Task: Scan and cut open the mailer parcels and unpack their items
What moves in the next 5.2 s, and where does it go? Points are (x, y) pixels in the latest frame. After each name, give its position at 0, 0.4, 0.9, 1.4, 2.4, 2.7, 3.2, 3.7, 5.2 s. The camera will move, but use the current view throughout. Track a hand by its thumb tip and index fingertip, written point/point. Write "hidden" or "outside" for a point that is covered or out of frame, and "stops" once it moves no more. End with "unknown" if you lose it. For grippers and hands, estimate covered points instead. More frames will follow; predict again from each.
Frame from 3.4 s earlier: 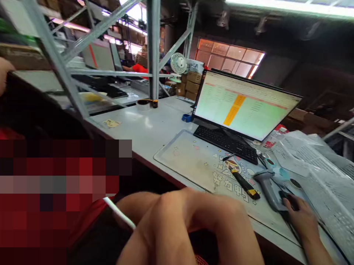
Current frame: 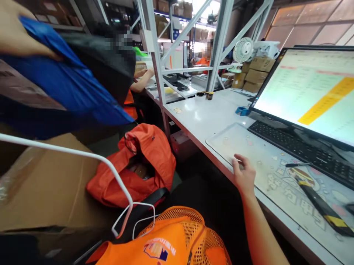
blue plastic mailer: hidden (210, 141) (193, 125) (192, 119) stops
black plastic mailer: hidden (241, 112) (281, 147) (242, 144) (244, 166) (242, 165) (237, 166) (238, 167) (240, 156)
gray barcode scanner: outside outside outside outside (324, 175) (302, 154) outside hidden outside
right hand: (235, 159)/(235, 156) (246, 142)/(242, 136) (333, 195)/(335, 203) (267, 192)/(260, 174) unknown

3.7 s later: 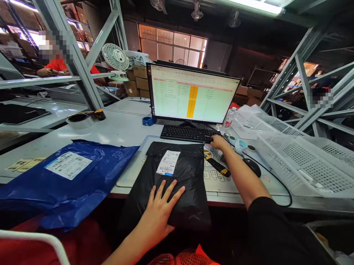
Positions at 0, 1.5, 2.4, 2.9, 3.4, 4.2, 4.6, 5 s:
black plastic mailer: (169, 185) (165, 174) (168, 175) (172, 179) (162, 177) stops
black and yellow utility knife: (218, 166) (217, 167) (188, 170) (187, 168) (219, 168) (221, 171) stops
left hand: (165, 224)/(183, 188) (133, 162)/(132, 164) (159, 169)/(159, 168) (157, 165)/(158, 166) (166, 162)/(164, 161) (165, 165)/(162, 156) (165, 167)/(165, 167) (166, 164)/(166, 161)
right hand: (212, 141)/(211, 138) (218, 174)/(219, 165) (191, 176)/(184, 168) (193, 171)/(188, 162) (201, 168)/(200, 161) (170, 186)/(169, 179) (164, 179)/(167, 172) (167, 171)/(169, 169)

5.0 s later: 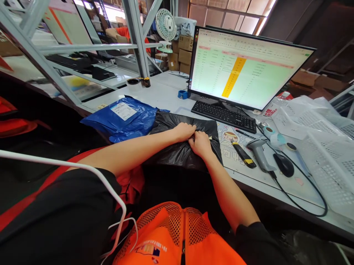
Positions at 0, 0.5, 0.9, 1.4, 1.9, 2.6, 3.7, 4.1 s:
black plastic mailer: (185, 141) (186, 141) (185, 144) (185, 145) (185, 146) (183, 143) (201, 144) (191, 143)
black and yellow utility knife: (243, 155) (243, 155) (238, 149) (195, 136) (234, 148) (240, 153) stops
cream and white Sbeauty pouch: hidden hidden hidden hidden hidden hidden (188, 143) (210, 135)
left hand: (192, 133)/(192, 131) (190, 131)/(190, 127) (181, 134)/(181, 129) (176, 131)/(177, 132) (187, 136)/(186, 133) (186, 125)/(186, 123) (188, 107)/(189, 106) (210, 142)/(210, 136)
right hand: (191, 138)/(193, 137) (192, 140)/(192, 144) (239, 152)/(243, 147) (197, 138)/(195, 137) (234, 151)/(236, 145) (185, 142)/(186, 144) (185, 172)/(188, 179) (216, 144)/(215, 151)

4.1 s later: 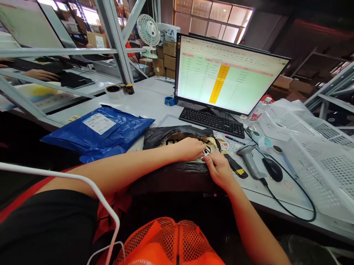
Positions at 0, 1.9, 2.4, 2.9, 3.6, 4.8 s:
gray barcode scanner: (251, 160) (251, 160) (251, 160) (251, 160) hidden (250, 149)
cream and white Sbeauty pouch: (199, 147) hidden (174, 160) (164, 156) (178, 152) (200, 155)
cream and white Sbeauty pouch: hidden hidden hidden hidden (151, 171) (173, 148)

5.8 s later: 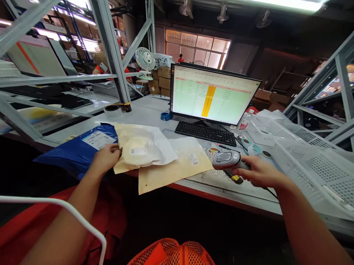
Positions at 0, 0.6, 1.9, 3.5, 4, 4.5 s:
blue plastic mailer: (83, 147) (83, 147) (83, 147) (83, 147) (116, 161) (140, 171)
gray barcode scanner: (230, 160) (214, 153) (234, 154) (241, 158) stops
cream and white Sbeauty pouch: (180, 163) (186, 159) (194, 158) outside hidden hidden
cream and white Sbeauty pouch: (158, 155) (140, 146) (155, 150) outside hidden hidden
right hand: (231, 171)/(228, 168) (215, 163)/(217, 161) (232, 144)/(235, 138) outside unknown

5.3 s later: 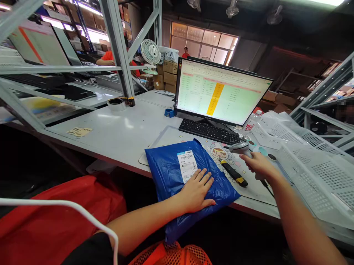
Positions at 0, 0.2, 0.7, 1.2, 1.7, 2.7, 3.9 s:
gray barcode scanner: (243, 150) (234, 147) (218, 147) (241, 157) (242, 155) hidden hidden
black and yellow utility knife: (234, 174) (234, 174) (234, 174) (234, 174) (234, 174) (234, 174) (234, 156)
right hand: (239, 155)/(244, 162) (235, 156)/(243, 163) (219, 156)/(220, 157) (238, 161)/(248, 156) (239, 150)/(254, 147) (221, 141)/(223, 134) (233, 159)/(229, 152)

